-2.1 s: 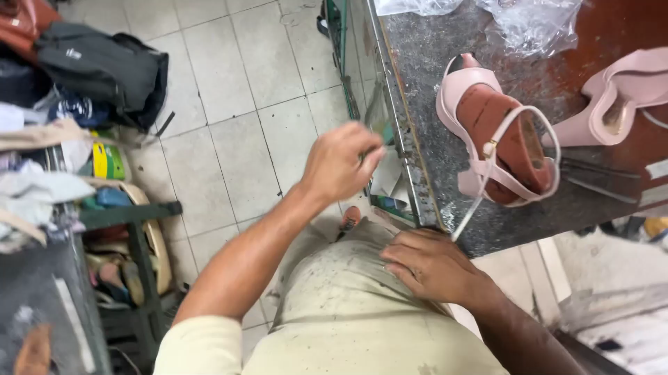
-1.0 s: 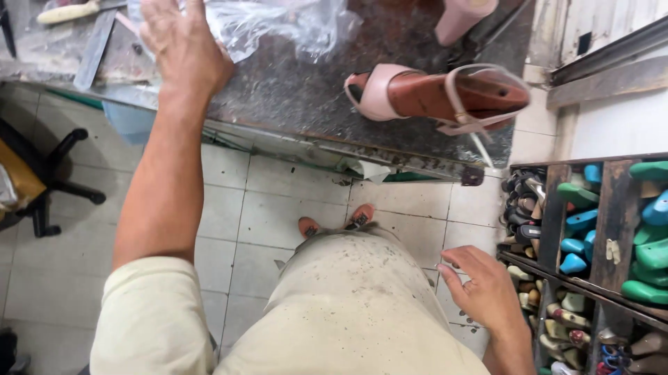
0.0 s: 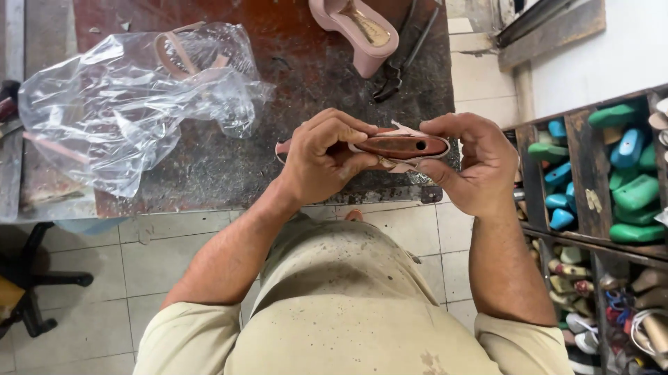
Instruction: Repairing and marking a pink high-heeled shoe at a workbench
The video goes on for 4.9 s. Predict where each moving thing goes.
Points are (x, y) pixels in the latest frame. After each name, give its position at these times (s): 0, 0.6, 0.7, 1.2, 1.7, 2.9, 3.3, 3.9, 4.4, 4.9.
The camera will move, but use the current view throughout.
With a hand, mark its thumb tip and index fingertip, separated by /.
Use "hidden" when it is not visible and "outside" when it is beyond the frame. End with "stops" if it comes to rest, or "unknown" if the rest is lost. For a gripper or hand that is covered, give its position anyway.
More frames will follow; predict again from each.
pink ankle strap with gold buckle: (402, 156) (408, 162) (409, 154) (438, 70) (446, 58) (427, 74) (426, 80) (425, 80) (478, 134) (449, 134)
left hand: (382, 159)/(368, 138) (387, 190)/(373, 178) (392, 177)/(374, 160) (436, 111)/(419, 9) (448, 91)/(441, 51) (428, 100)/(424, 76) (440, 105)/(427, 80) (436, 113)/(425, 84) (472, 141)/(475, 96) (434, 156)/(427, 155)
right hand: (422, 164)/(443, 121) (424, 202)/(446, 172) (427, 192)/(448, 172) (481, 63)/(515, 49) (493, 39)/(527, 24) (465, 71)/(500, 48) (466, 72)/(501, 47) (491, 76)/(548, 37) (545, 137)/(596, 142) (498, 145)/(520, 164)

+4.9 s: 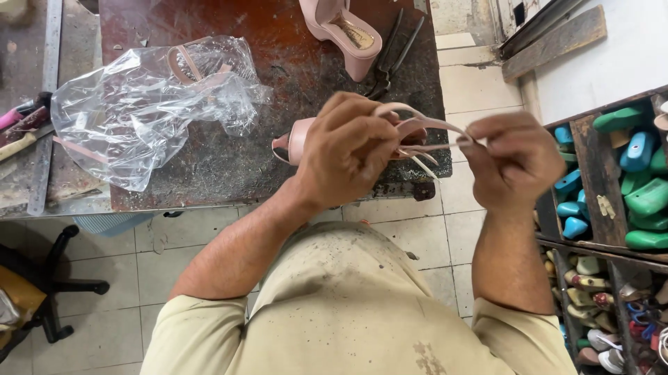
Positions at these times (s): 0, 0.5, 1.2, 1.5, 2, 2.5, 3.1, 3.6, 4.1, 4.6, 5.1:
pink high-heeled shoe on a red-brown last: (305, 141) (305, 141) (371, 121) (376, 116) (361, 110) (366, 112) (373, 139) (375, 149) (361, 151) (343, 130) (341, 130)
pink ankle strap with gold buckle: (420, 123) (412, 110) (385, 141) (386, 141) (384, 139) (385, 138) (393, 151) (393, 157) (387, 152) (377, 146) (376, 147)
left hand: (398, 137)/(393, 137) (384, 144)/(392, 113) (357, 141)/(351, 114) (359, 142)/(352, 121) (351, 137)/(344, 123) (349, 137)/(338, 125) (359, 177)/(348, 165) (359, 180)/(349, 168) (359, 181)/(346, 165) (346, 136)/(338, 125) (343, 142)/(330, 135)
right hand: (467, 132)/(486, 148) (431, 136)/(459, 129) (410, 143)/(428, 109) (412, 140)/(436, 102) (419, 141)/(437, 116) (406, 146)/(420, 113) (411, 189)/(423, 159) (411, 192)/(419, 165) (408, 184)/(418, 165) (407, 145)/(411, 117) (408, 147)/(415, 121)

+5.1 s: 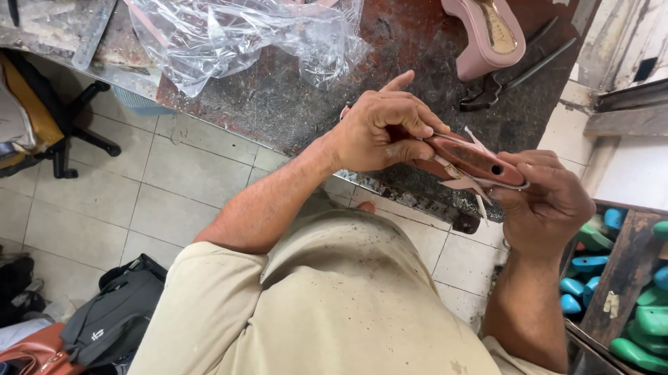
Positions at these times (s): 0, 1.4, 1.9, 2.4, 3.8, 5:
pink high-heeled shoe on a red-brown last: (449, 154) (374, 121) (356, 116) (445, 144) (418, 149) (424, 156)
pink ankle strap with gold buckle: (461, 177) (450, 168) (451, 162) (452, 155) (439, 171) (435, 172)
left hand: (430, 155)/(418, 139) (450, 159)/(455, 132) (419, 141)/(415, 131) (436, 142)/(425, 138) (434, 152)/(410, 109) (430, 157)/(415, 114)

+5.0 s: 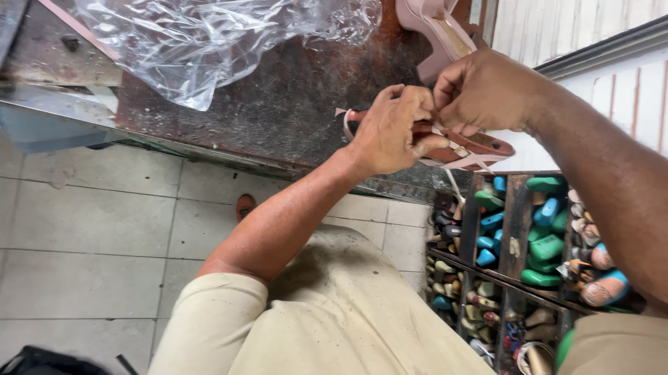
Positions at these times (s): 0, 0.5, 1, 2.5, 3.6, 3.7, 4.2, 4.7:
pink high-heeled shoe on a red-brown last: (444, 144) (434, 140) (446, 126) (432, 131) (428, 128) (427, 127) (427, 129) (454, 137)
pink ankle strap with gold buckle: (462, 154) (459, 149) (475, 146) (464, 147) (466, 148) (463, 148) (464, 149) (477, 151)
black metal lasting pincers: hidden hidden hidden (502, 139) (467, 113) (457, 124) (464, 128) (498, 126)
left hand: (447, 144)/(432, 108) (453, 139)/(440, 105) (458, 138)/(451, 116) (450, 136)/(431, 99) (451, 135)/(431, 66) (448, 135)/(431, 66) (450, 140)/(431, 65) (453, 134)/(444, 94)

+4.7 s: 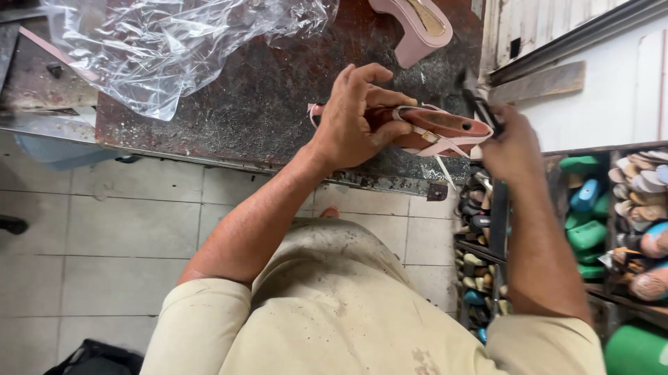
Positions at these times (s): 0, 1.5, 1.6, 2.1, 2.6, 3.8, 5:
pink high-heeled shoe on a red-brown last: (407, 125) (380, 128) (385, 132) (370, 124) stops
pink ankle strap with gold buckle: (433, 139) (390, 163) (393, 166) (374, 156) (372, 162) (373, 164) (371, 167)
left hand: (408, 122)/(388, 81) (390, 176)/(374, 128) (392, 174)/(377, 131) (379, 164)/(367, 166) (366, 165)/(366, 167) (367, 165)/(365, 172) (372, 166)/(368, 176)
right hand: (484, 137)/(490, 109) (418, 157)/(410, 148) (417, 155)/(411, 149) (397, 143)/(397, 131) (398, 140)/(396, 135) (401, 144)/(399, 139) (400, 145)/(396, 141)

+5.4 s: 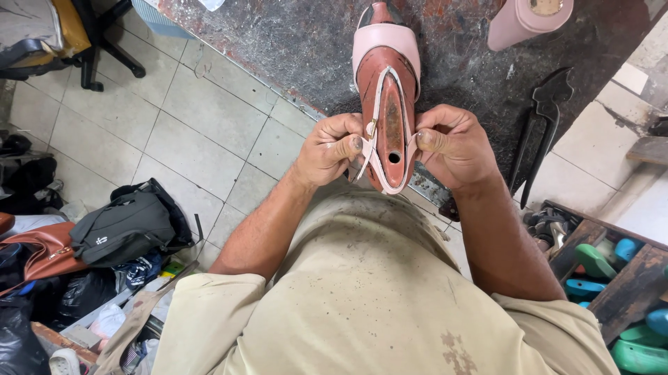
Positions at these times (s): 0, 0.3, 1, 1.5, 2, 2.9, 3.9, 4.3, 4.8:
pink high-heeled shoe on a red-brown last: (387, 99) (387, 99) (390, 97) (397, 114) (404, 142) (431, 137) (382, 137) (270, 168) (269, 165)
pink ankle strap with gold buckle: (369, 146) (370, 147) (380, 149) (381, 158) (393, 160) (457, 153) (427, 172) (312, 180) (312, 172)
left hand: (365, 140)/(361, 149) (364, 141)/(361, 148) (361, 147)/(355, 79) (372, 145)/(419, 129) (385, 140)/(429, 139) (435, 149)/(495, 123) (351, 138)/(431, 143) (251, 171)/(294, 168) (252, 171)/(294, 166)
right hand: (418, 136)/(417, 129) (417, 140)/(416, 130) (424, 144)/(430, 137) (368, 178)/(419, 144) (373, 152)/(413, 153) (405, 141)/(457, 155) (373, 175)/(423, 179) (284, 199)/(331, 189) (293, 194)/(329, 187)

